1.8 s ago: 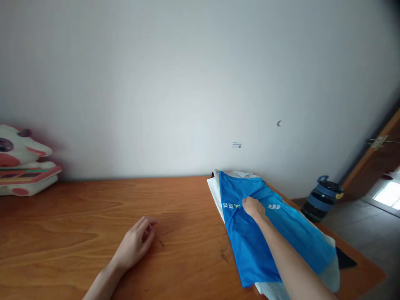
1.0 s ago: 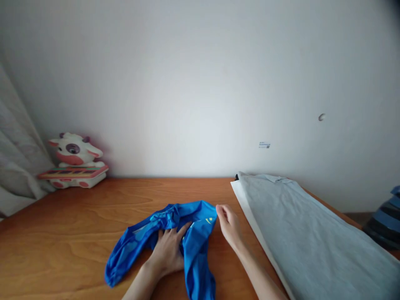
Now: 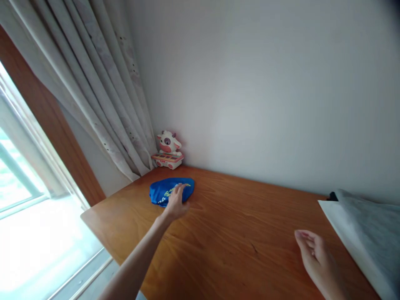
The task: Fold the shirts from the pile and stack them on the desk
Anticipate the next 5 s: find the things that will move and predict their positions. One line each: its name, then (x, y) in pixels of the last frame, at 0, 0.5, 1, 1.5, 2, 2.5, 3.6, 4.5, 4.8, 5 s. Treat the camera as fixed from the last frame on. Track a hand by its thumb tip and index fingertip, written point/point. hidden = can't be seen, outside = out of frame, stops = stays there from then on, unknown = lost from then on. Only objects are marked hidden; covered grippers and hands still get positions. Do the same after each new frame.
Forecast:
blue printed shirt: (169, 190) (154, 193) stops
grey shirt: (372, 233) (372, 233) (372, 233) outside hidden (292, 263) (198, 174) (196, 201) stops
left hand: (186, 203)/(187, 185) (238, 230)/(243, 223) (240, 232)/(245, 222) (242, 234)/(245, 224) (241, 236)/(245, 226) (223, 205)/(229, 197) (189, 165)/(193, 160) (210, 202)/(204, 191) (255, 235)/(254, 224) (253, 237)/(252, 225)
right hand: (297, 232)/(301, 234) (366, 249)/(380, 248) outside outside outside (376, 193)/(367, 215) (309, 240)/(304, 244) (297, 238)/(295, 248) (297, 239)/(295, 249) (291, 242)/(293, 253)

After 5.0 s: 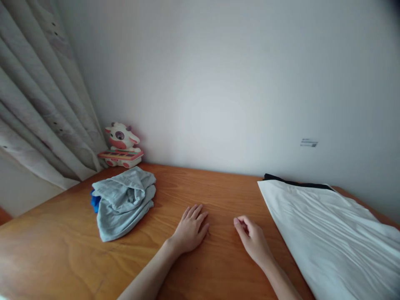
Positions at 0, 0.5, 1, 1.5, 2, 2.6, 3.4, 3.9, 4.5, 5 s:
white shirt: (331, 238) (331, 238) (357, 254) hidden (216, 252) (206, 218) (122, 184) (125, 191) stops
plain black shirt: (297, 182) (297, 182) (297, 182) (297, 182) (297, 182) (297, 182) (297, 182) (297, 182) (396, 284) (225, 221)
left hand: (207, 224)/(208, 213) (207, 223)/(208, 213) (207, 224)/(208, 213) (210, 224)/(209, 207) (215, 244)/(210, 207) (182, 203)/(185, 195) (148, 188)/(152, 178) (214, 225)/(219, 229) (213, 227)/(218, 232) (221, 252)/(202, 196)
right hand: (234, 220)/(236, 229) (304, 219)/(325, 230) (323, 224)/(322, 233) (261, 193)/(249, 204) (230, 202)/(234, 215) (265, 211)/(263, 216) (247, 215)/(248, 220) (312, 226)/(325, 241) (340, 221)/(325, 227) (245, 174)/(231, 181)

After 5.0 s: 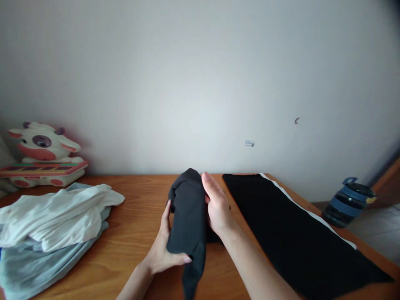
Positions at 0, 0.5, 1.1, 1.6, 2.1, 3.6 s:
plain black shirt: (189, 221) (180, 216) (65, 173) (59, 204) (65, 203) (65, 203)
black shirt with white stripe: (297, 233) (297, 233) (297, 233) (297, 233) (297, 233) (273, 210)
left hand: (190, 253)/(169, 204) (176, 232)/(181, 217) (51, 187)/(42, 168) (38, 229)/(46, 200) (177, 224)/(182, 215) (178, 221)/(179, 217)
right hand: (206, 176)/(195, 184) (223, 203)/(222, 211) (220, 205)/(224, 219) (217, 207)/(219, 217) unknown

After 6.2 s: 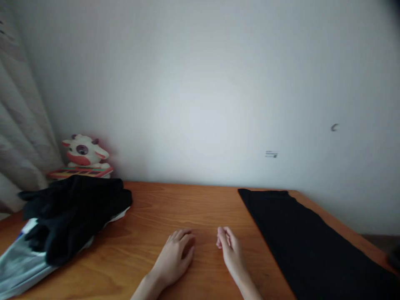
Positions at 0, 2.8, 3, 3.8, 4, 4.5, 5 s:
black T-shirt with chest logo: (309, 246) (59, 154) (62, 156) (78, 195) stops
left hand: (191, 247)/(197, 241) (68, 160)/(51, 129) (78, 171)/(64, 140) (172, 243)/(169, 228) (173, 248)/(173, 237) (157, 236)/(157, 237) (155, 243)/(157, 232)
right hand: (219, 230)/(220, 243) (218, 234)/(221, 250) (214, 237)/(219, 252) (215, 242)/(216, 236) (212, 247)/(213, 235) (216, 252)/(213, 242) (213, 246)/(216, 228)

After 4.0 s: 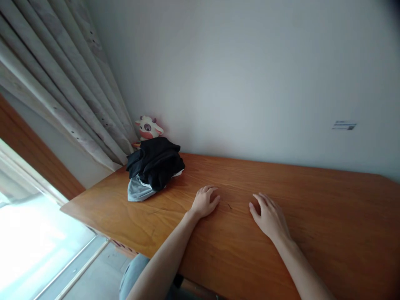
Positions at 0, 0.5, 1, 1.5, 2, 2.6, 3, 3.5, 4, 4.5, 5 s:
black T-shirt with chest logo: (155, 154) (155, 154) (155, 154) (155, 154) (155, 154) (158, 157) (159, 155) (195, 133) (238, 186) (240, 189) (237, 209)
left hand: (220, 197)/(219, 190) (208, 186)/(207, 187) (206, 191)/(207, 185) (209, 196)/(206, 188) (208, 199)/(207, 194) (172, 161)/(163, 143) (151, 143)/(151, 136) (187, 113)/(188, 101) (236, 197)/(235, 186) (235, 220)/(237, 194) (211, 174)/(218, 177)
right hand: (253, 203)/(253, 195) (257, 206)/(254, 200) (253, 203)/(256, 191) (251, 203)/(256, 194) (250, 206)/(255, 200) (256, 204)/(255, 200) (258, 202)/(257, 199) (267, 194)/(269, 190) (246, 206)/(257, 187) (263, 195)/(262, 189) (277, 191)/(280, 189)

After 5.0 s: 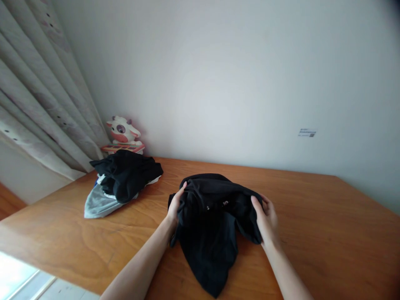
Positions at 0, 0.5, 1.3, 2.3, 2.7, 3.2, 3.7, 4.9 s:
black T-shirt with chest logo: (214, 221) (212, 224) (213, 223) (211, 210) (214, 216) (209, 215) (218, 212) (215, 217)
left hand: (187, 182)/(196, 186) (200, 200)/(196, 190) (188, 195)/(186, 183) (204, 207)/(202, 196) (208, 225)/(208, 224) (209, 220)/(203, 225) (200, 199)/(197, 205) (198, 200)/(188, 198)
right hand: (253, 198)/(256, 195) (236, 209)/(243, 205) (236, 213)/(240, 212) (242, 206)/(251, 222) (249, 200)/(255, 201) (217, 190)/(223, 187) unknown

